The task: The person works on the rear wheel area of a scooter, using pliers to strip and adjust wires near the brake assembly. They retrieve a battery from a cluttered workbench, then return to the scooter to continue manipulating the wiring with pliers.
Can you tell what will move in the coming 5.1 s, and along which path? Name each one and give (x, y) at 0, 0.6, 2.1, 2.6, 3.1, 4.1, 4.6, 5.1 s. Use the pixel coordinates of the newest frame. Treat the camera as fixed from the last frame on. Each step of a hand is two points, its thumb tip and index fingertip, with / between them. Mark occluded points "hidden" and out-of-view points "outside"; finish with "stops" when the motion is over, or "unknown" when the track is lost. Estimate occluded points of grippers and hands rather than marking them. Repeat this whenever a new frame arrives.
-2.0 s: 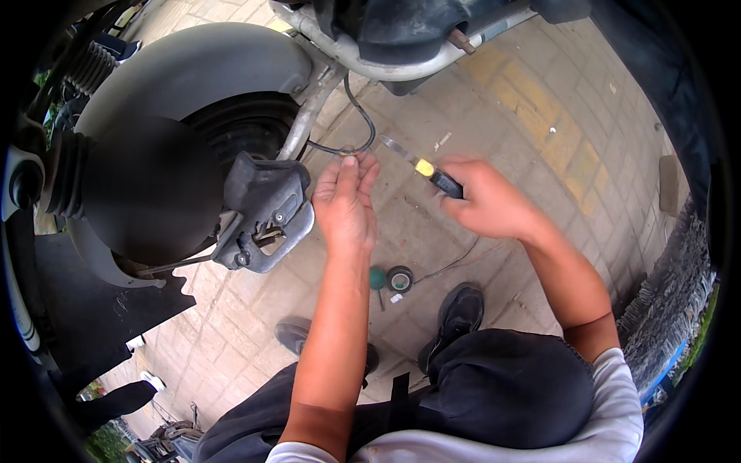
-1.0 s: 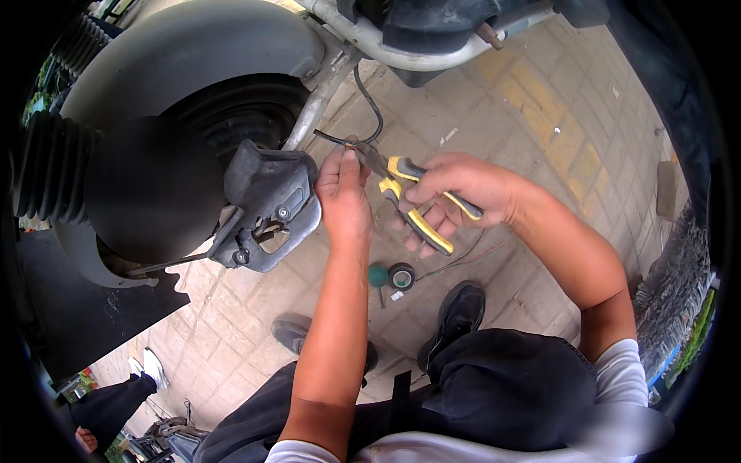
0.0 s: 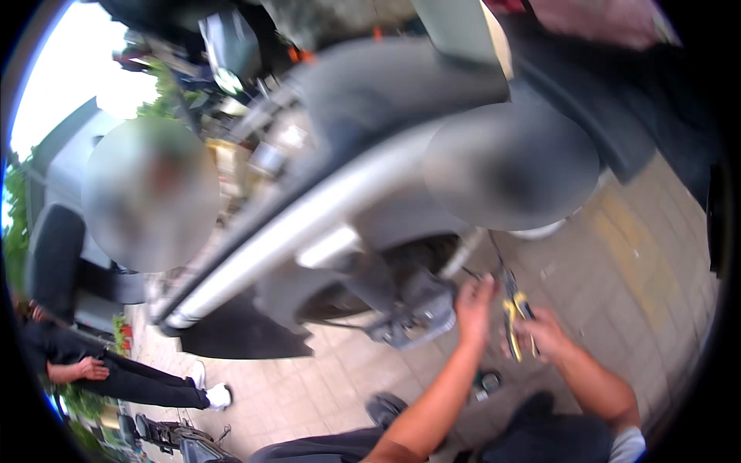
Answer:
yellow and black pliers: (515, 313) (538, 315) (597, 331) (579, 356) (572, 355) (532, 319) stops
thin wire with white connector: hidden hidden (556, 357) (550, 360) (545, 361) (507, 339) stops
black scooter cable: (499, 257) (515, 256) (495, 258) stops
left hand: (491, 277)/(493, 282) (500, 270)/(496, 271) (542, 368)/(539, 360) (532, 367)/(529, 361) (542, 356)/(537, 351) (507, 313)/(511, 314) (507, 310)/(512, 317) (502, 316)/(506, 317)
right hand: (520, 322)/(512, 320) (535, 324)/(529, 321) (596, 345)/(600, 346) (583, 377)/(585, 370) (575, 373)/(579, 368) (541, 342)/(541, 322) stops

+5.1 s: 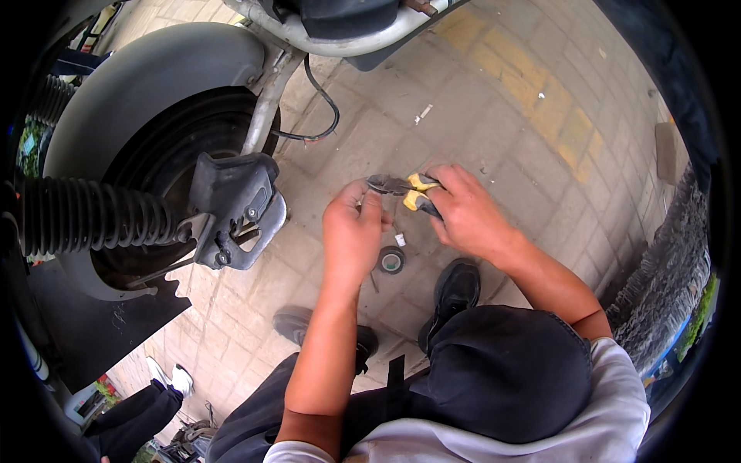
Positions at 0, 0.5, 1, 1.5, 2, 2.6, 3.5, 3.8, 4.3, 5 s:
yellow and black pliers: (416, 192) (423, 203) (460, 153) stops
thin wire with white connector: (390, 220) (393, 211) (391, 210) (371, 205) hidden hidden hidden hidden (396, 173) (387, 179)
black scooter cable: (337, 116) (337, 116) (337, 116) (337, 116) (335, 104) (337, 104) (323, 89) stops
left hand: (374, 193)/(380, 192) (381, 194)/(388, 199) (370, 180)/(375, 179) (304, 156)/(313, 156) (302, 152)/(313, 146) (299, 144)/(310, 145) (304, 142)/(308, 146) (304, 143)/(309, 142) (316, 141)/(318, 141) (320, 142)/(316, 134)
right hand: (439, 216)/(431, 194) (437, 224)/(427, 227) (389, 190)/(380, 173) (365, 161)/(370, 164) (324, 146)/(323, 136) (327, 148)/(325, 135) (326, 155)/(327, 148) (320, 141)/(327, 132) (313, 132)/(334, 130) (313, 129)/(333, 131)

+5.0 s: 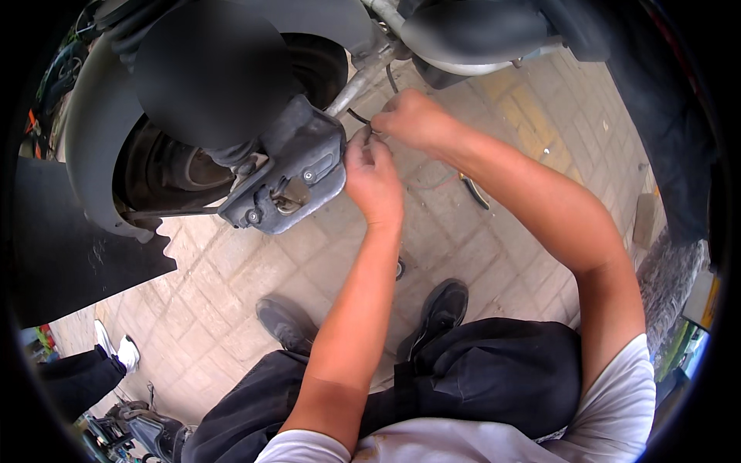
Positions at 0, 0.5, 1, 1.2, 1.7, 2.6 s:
black scooter cable: (395, 89) (401, 88) hidden hidden hidden (416, 110)
left hand: (375, 135)/(369, 128) (376, 130)/(378, 128) (401, 131)/(400, 126) (400, 125)/(396, 121) (396, 123)/(402, 115) (429, 245)/(416, 236)
right hand: (374, 122)/(388, 130) (384, 129)/(388, 119) (427, 118)/(420, 104) (431, 114)/(425, 100) (428, 113)/(422, 103) (441, 217)/(442, 203)

